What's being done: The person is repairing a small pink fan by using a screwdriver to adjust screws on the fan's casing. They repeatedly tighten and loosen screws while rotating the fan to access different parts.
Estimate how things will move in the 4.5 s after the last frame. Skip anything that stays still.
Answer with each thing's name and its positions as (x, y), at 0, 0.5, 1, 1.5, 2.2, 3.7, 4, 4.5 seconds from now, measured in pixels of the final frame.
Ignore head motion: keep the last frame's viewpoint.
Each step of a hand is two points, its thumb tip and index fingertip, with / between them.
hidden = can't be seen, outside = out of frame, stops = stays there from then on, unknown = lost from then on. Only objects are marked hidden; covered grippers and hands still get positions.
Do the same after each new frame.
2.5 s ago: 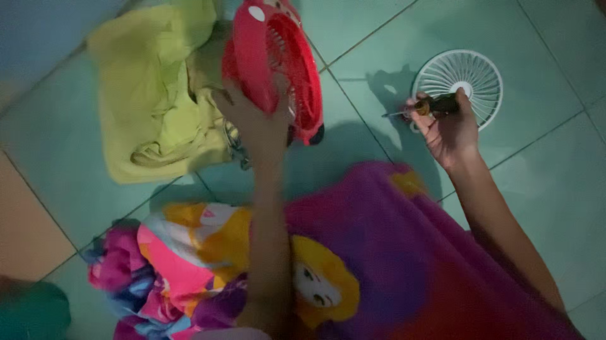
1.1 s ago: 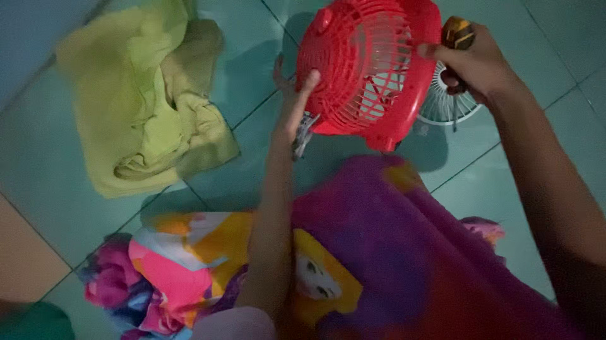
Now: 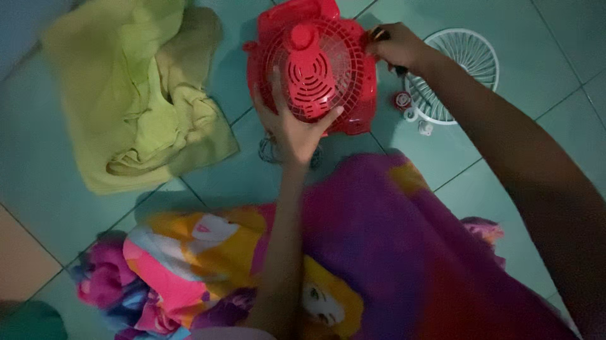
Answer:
small pink fan: (312, 68) (313, 68) (315, 77) stops
black and yellow screwdriver: (390, 52) (424, 43) (425, 124) (408, 147) (375, 109) (377, 121) (369, 118) (375, 125)
left hand: (343, 113)/(276, 71) (344, 109)/(280, 69) (346, 56)/(320, 27) (315, 55)/(317, 40) (313, 93)/(291, 70) (354, 122)/(316, 86) stops
right hand: (366, 50)/(366, 44) (419, 10)/(418, 16) (449, 122)/(433, 130) (419, 156)/(420, 145) (361, 108)/(390, 104) (367, 126)/(406, 109) (380, 135)/(365, 128) (374, 130)/(410, 125)

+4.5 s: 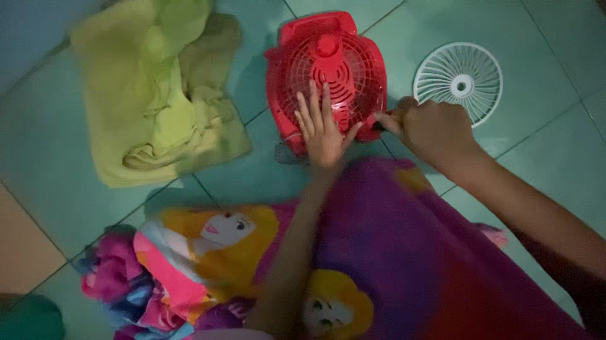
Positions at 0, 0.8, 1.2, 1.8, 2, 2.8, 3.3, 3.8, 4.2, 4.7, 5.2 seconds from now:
black and yellow screwdriver: (383, 124) (370, 131) (381, 111) (391, 120) (390, 120) (385, 106) (380, 111) (384, 120) (380, 117) (376, 113) (379, 117)
left hand: (364, 121)/(324, 85) (365, 123)/(323, 84) (354, 131)/(304, 87) (402, 128)/(397, 100) (395, 128)/(391, 116) (391, 108)/(387, 112) (393, 124)/(384, 112) (390, 128)/(388, 115) (374, 126)/(364, 121) (381, 126)/(368, 109) (382, 130)/(376, 108)
right hand: (383, 128)/(416, 125) (390, 126)/(385, 125) (369, 115)/(382, 91) (399, 107)/(411, 109) (391, 109)/(392, 100) (372, 104)/(401, 106) (380, 126)/(384, 111) (396, 134)/(373, 128) (381, 139)/(370, 125) (377, 129)/(390, 123) (389, 134)/(374, 125)

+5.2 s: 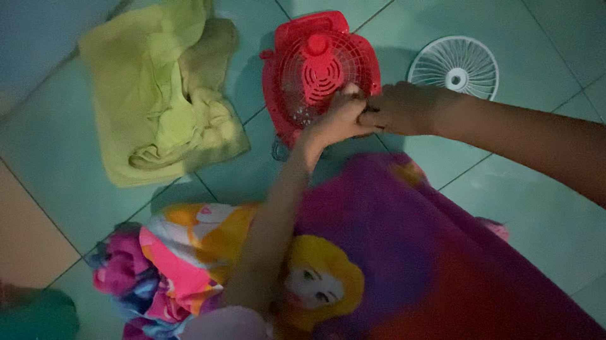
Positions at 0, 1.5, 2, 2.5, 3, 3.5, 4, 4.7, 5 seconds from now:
small pink fan: (321, 78) (325, 82) (320, 81) (320, 81) (319, 84) (330, 84) (340, 86) (330, 86) (332, 88)
black and yellow screwdriver: (368, 113) (376, 117) (380, 122) (432, 119) (403, 109) (391, 86) (405, 88) (404, 74) (397, 69)
left hand: (374, 126)/(367, 106) (383, 125)/(372, 110) (320, 100)/(312, 84) (261, 98)/(263, 103) (265, 46)/(265, 62) (272, 47)/(275, 60) (281, 54)/(282, 60) (243, 66)/(268, 67) (255, 75)/(275, 72)
right hand: (379, 130)/(364, 122) (371, 133)/(379, 90) (395, 139)/(384, 115) (471, 119)/(458, 125) (418, 131)/(417, 115) (398, 104)/(393, 89) (416, 104)/(411, 90) (419, 90)/(428, 76) (410, 89)/(420, 69)

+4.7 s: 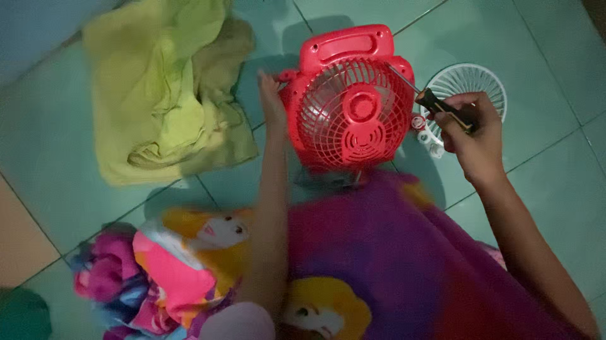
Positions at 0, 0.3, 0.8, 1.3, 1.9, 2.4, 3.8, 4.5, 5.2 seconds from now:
small pink fan: (349, 101) (349, 102) (349, 100) (348, 100) (346, 103) (352, 115) (350, 117) (357, 118) (352, 120)
black and yellow screwdriver: (428, 99) (425, 94) (357, 107) (321, 90) (301, 97) (293, 90) (291, 96) (300, 84) (289, 94)
left hand: (258, 68)/(283, 72) (269, 79)/(289, 78) (280, 79)/(294, 79) (279, 79)/(292, 79) (278, 87)/(287, 87) (275, 100)/(268, 77) (314, 102)/(302, 89) (312, 100)/(299, 96) (302, 104)/(300, 82)
right hand: (442, 116)/(451, 103) (436, 115)/(448, 97) (367, 127)/(370, 98) (323, 106)/(321, 79) (284, 102)/(310, 85) (300, 100)/(303, 83) (310, 99)/(303, 95) (292, 93)/(307, 87) (303, 105)/(305, 102)

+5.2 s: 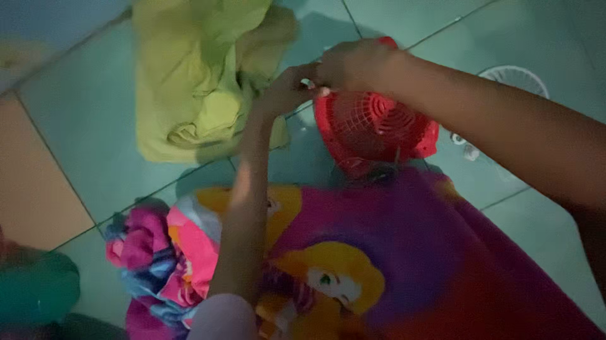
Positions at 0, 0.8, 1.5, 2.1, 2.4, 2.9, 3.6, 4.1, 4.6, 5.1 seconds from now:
left hand: (327, 90)/(326, 69) (326, 78)/(311, 86) (319, 88)/(314, 69) (335, 90)/(315, 86) (307, 121)/(301, 114) (322, 99)/(317, 84) (337, 86)/(322, 59) (321, 92)/(319, 77) (332, 87)/(315, 79) (334, 91)/(318, 82)
right hand: (328, 91)/(329, 89) (314, 76)/(349, 83) (325, 88)/(299, 94) (322, 86)/(342, 82) (330, 88)/(336, 80) (329, 110)/(293, 101) (330, 79)/(333, 75) (315, 90)/(322, 80) (320, 91)/(300, 88) (319, 79)/(334, 71)

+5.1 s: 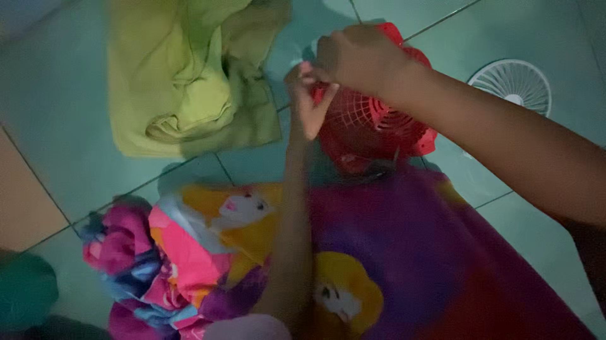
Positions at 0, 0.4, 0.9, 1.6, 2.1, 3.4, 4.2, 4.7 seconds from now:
small pink fan: (375, 98) (372, 99) (369, 102) (384, 93) (381, 92) (376, 96) (309, 62) (316, 67)
black and yellow screwdriver: (312, 68) (320, 65) (330, 61) (351, 99) (462, 48) (503, 96) (461, 121) (461, 110)
left hand: (333, 85)/(316, 75) (307, 99)/(300, 84) (306, 83)/(299, 95) (319, 91)/(319, 70) (316, 87)/(312, 70) (306, 64)/(314, 70) (229, 69)/(228, 67) (321, 78)/(307, 55)
right hand: (319, 73)/(335, 64) (325, 76)/(311, 76) (311, 95)/(314, 71) (345, 127)/(348, 81) (491, 41)/(495, 46) (544, 94)/(529, 103) (508, 118)/(493, 131) (471, 126)/(473, 119)

